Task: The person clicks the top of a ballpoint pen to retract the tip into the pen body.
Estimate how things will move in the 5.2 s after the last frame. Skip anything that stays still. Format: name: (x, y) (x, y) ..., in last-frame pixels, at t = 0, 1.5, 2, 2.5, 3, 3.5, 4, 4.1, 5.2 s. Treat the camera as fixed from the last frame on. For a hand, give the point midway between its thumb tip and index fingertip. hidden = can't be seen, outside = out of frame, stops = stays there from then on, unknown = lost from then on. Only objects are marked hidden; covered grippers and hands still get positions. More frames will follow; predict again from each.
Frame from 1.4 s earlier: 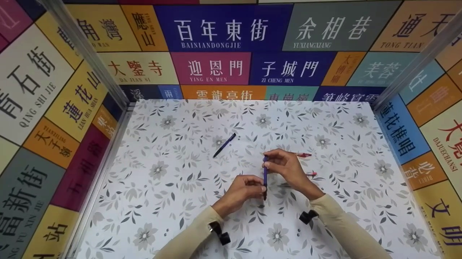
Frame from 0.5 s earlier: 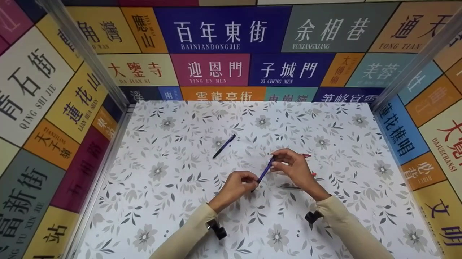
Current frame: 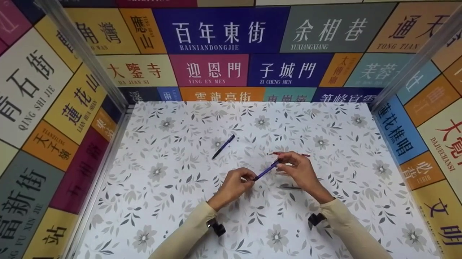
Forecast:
blue pen with black grip: (264, 172) (280, 167) (279, 162) (280, 161) (283, 160) stops
left hand: (259, 177) (270, 167) (272, 164) (274, 163) (277, 162) (275, 161) (268, 159) (265, 158) (245, 157)
right hand: (282, 159) (298, 163) (300, 161) (302, 161) (304, 161) (304, 159) (303, 155) (302, 154) (279, 154)

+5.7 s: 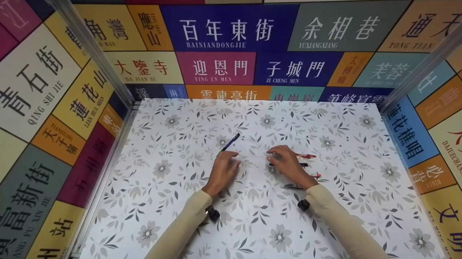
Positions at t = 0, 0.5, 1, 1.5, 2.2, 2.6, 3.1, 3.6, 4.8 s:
blue pen with black grip: (229, 145) (229, 145) (229, 145) (229, 145) (229, 145) (229, 144) (230, 145) (232, 146) (243, 153)
left hand: (243, 155) (236, 153) (232, 149) (231, 147) (228, 148) (229, 148) (228, 149) (228, 149) (238, 154)
right hand: (272, 152) (263, 150) (256, 146) (253, 140) (248, 135) (246, 133) (244, 135) (244, 138) (259, 147)

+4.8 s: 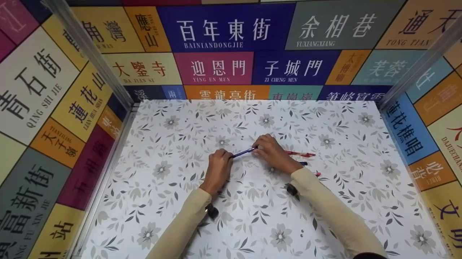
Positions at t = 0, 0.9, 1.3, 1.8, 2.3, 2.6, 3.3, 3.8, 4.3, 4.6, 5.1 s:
blue pen with black grip: (243, 153) (254, 163) (260, 169) (265, 172) (268, 175) (269, 175) (269, 180) stops
left hand: (237, 154) (249, 164) (253, 168) (259, 172) (266, 177) (268, 179) (272, 185) stops
right hand: (258, 147) (271, 159) (276, 164) (280, 168) (282, 165) (282, 164) (277, 164) (274, 166) stops

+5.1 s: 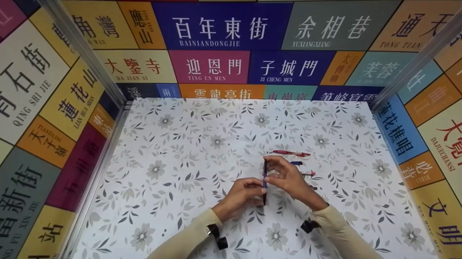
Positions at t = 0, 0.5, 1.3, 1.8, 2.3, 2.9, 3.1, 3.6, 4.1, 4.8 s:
blue pen with black grip: (265, 182) (266, 182) (264, 181) (266, 178) (269, 180) (271, 185) (272, 187) (275, 193) (281, 197) (284, 198)
left hand: (269, 185) (271, 184) (268, 184) (266, 183) (263, 183) (264, 183) (265, 184) (267, 189) (274, 193) (276, 192)
right hand: (269, 165) (270, 165) (270, 164) (280, 163) (287, 174) (290, 184) (290, 186) (293, 195) (299, 198) (302, 199)

